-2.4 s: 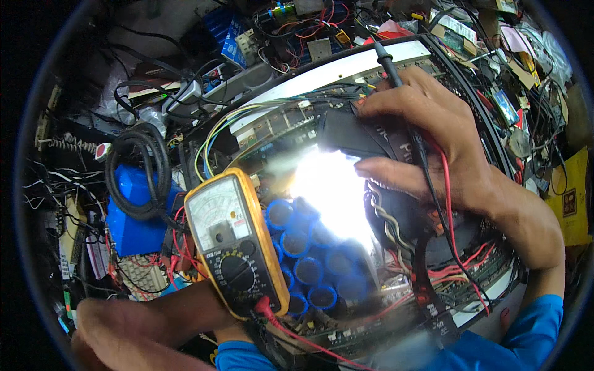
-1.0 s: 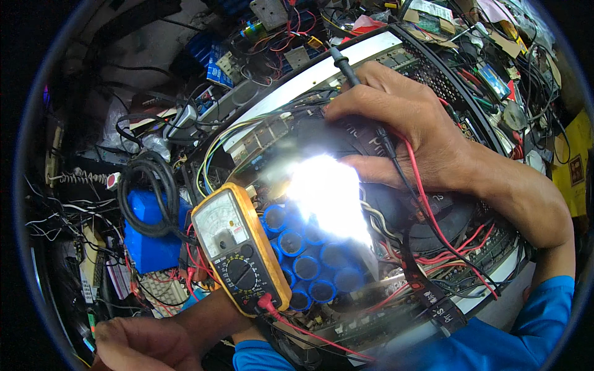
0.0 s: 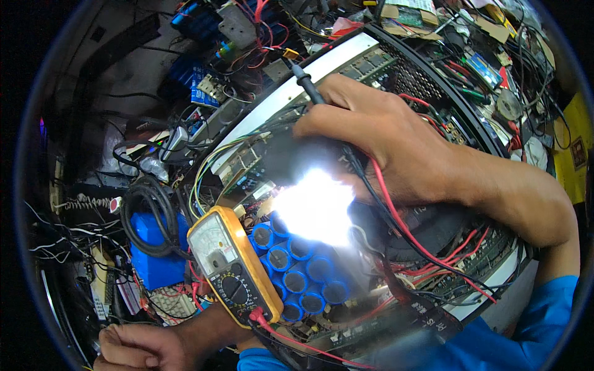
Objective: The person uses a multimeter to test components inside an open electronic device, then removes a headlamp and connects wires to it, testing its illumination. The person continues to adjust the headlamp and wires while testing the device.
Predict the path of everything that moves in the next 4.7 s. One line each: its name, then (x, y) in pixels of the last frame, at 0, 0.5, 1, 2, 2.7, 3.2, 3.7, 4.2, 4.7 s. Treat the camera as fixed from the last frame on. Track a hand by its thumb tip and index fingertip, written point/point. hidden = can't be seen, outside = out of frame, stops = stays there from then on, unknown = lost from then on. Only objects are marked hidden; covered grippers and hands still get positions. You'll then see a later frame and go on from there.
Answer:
multimeter test probes with red and black leads: (323, 107) (328, 110) (324, 108) (314, 103) (312, 101) (311, 101) (309, 101) (327, 109) (328, 105)
right hand: (339, 170)/(309, 134) (326, 192)/(306, 140) (328, 189)/(306, 138) (312, 184)/(301, 133) (312, 185)/(305, 137) (310, 187)/(303, 136) (312, 187)/(305, 136) (331, 178)/(310, 133) (331, 187)/(310, 137)

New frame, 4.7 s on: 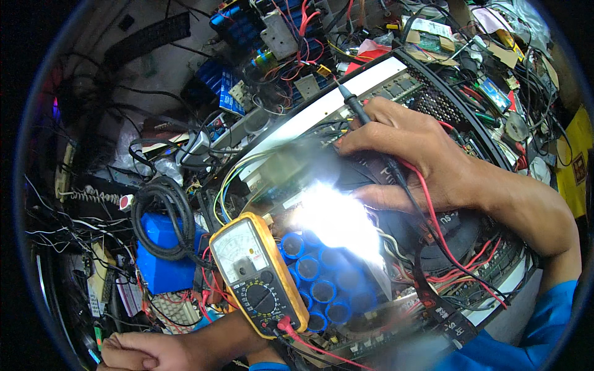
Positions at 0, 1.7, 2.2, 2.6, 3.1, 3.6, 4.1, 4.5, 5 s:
black headlamp with printed strap: (336, 172) (341, 171) (343, 168) (340, 168) (341, 169) (342, 164) (416, 119) (448, 152) (427, 174)
multimeter test probes with red and black leads: (367, 122) (372, 120) (368, 122) (364, 124) (370, 122) (366, 124) (480, 64) (491, 117) (461, 117)
right hand: (364, 200)/(348, 151) (366, 199)/(351, 148) (364, 200)/(349, 148) (363, 197)/(357, 152) (363, 201)/(350, 147) (369, 187)/(344, 147) (436, 152)/(436, 86) (449, 166)/(467, 129) (433, 189)/(442, 143)

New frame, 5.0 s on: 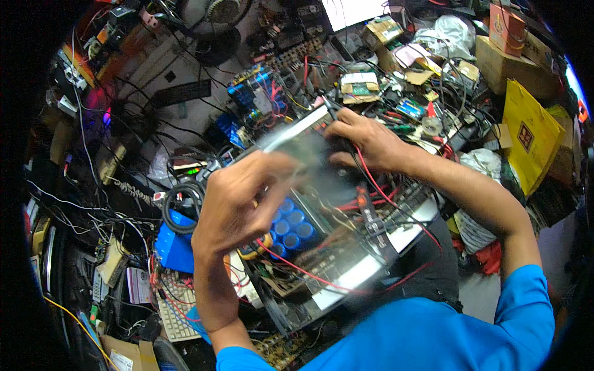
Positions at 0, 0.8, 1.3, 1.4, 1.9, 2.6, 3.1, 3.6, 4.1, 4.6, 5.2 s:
black headlamp with printed strap: (334, 156) (323, 154) (323, 154) (323, 154) (323, 154) (359, 178) (372, 121) (273, 131) (146, 266) (219, 279) (231, 248)
multimeter test probes with red and black leads: (338, 121) (512, 185) (472, 222) hidden hidden hidden hidden hidden hidden hidden hidden
left hand: (282, 184)/(284, 170) (340, 274)/(355, 252) (277, 203)/(282, 186) (285, 201)/(294, 185) (300, 203)/(304, 193) (297, 136)/(292, 133) (286, 285)/(296, 241) (292, 158)/(241, 55) (130, 310)/(110, 237) (224, 324)/(209, 274) (241, 280)/(236, 229)
right hand: (335, 160)/(331, 135) (502, 183)/(497, 167) (482, 199)/(473, 183) (454, 198)/(447, 182) (381, 223)/(398, 209) (372, 207)/(352, 173) (371, 95)/(360, 110) (237, 90)/(247, 119) (297, 236)/(295, 228) (330, 252)/(329, 246) (363, 224)/(358, 220)

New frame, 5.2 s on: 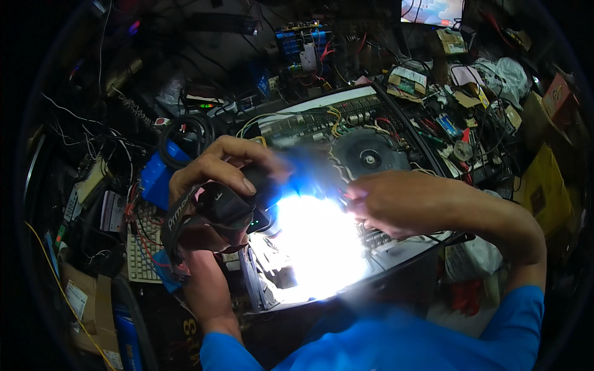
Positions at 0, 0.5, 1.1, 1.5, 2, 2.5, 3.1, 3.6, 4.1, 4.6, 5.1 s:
black headlamp with printed strap: (234, 206) (272, 161) (300, 127) (304, 118) (278, 121) (287, 118) (289, 118) (290, 119) (288, 119) (278, 118) (280, 118)
left hand: (239, 252)/(252, 188) (289, 177)/(289, 133) (312, 139)/(317, 103) (323, 135)/(321, 103) (306, 139)/(292, 106) (322, 155)/(299, 113) (314, 158)/(299, 113) (310, 156)/(300, 112) (313, 157)/(299, 111) (306, 162)/(283, 104) (315, 172)/(290, 107)
right hand: (376, 221)/(372, 216) (372, 225)/(368, 216) (367, 224)/(359, 209) (375, 203)/(366, 188) (342, 124)/(344, 124) (325, 150)/(320, 151) (311, 146)/(309, 152) (320, 148)/(317, 148) (318, 146)/(316, 148) (333, 136)/(334, 132) (321, 143)/(323, 142)

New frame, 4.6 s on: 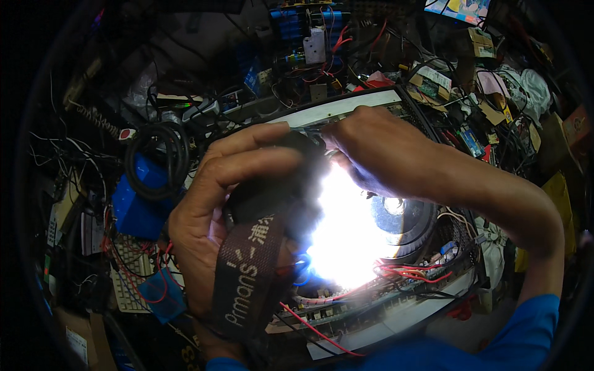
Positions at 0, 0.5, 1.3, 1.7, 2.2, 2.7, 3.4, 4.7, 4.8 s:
black headlamp with printed strap: (277, 185) (280, 193) (276, 193) (278, 191) (277, 192) (274, 193) (283, 190) (304, 197) (301, 195)
left hand: (322, 250)/(284, 148) (337, 272)/(298, 160) (334, 266)/(294, 161) (328, 262)/(287, 162) (318, 254)/(285, 162) (326, 258)/(288, 166) (342, 251)/(284, 163) (359, 247)/(307, 178) (356, 248)/(305, 180)
right hand: (348, 164)/(349, 158) (329, 169)/(332, 167) (339, 177)/(323, 168) (328, 173)/(327, 168) (318, 184)/(328, 178) (328, 191)/(342, 185) (325, 182)/(332, 180) (325, 173)/(320, 169) (323, 173)/(319, 169)

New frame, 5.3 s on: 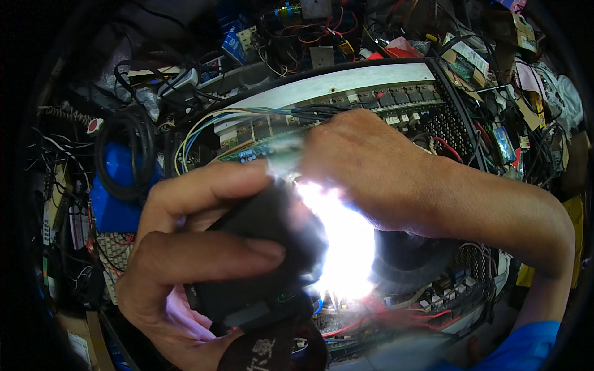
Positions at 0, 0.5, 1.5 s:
black headlamp with printed strap: (260, 255) (295, 223) (276, 217)
left hand: (352, 333)/(235, 194) (374, 245)/(242, 190) (346, 281)/(230, 178)

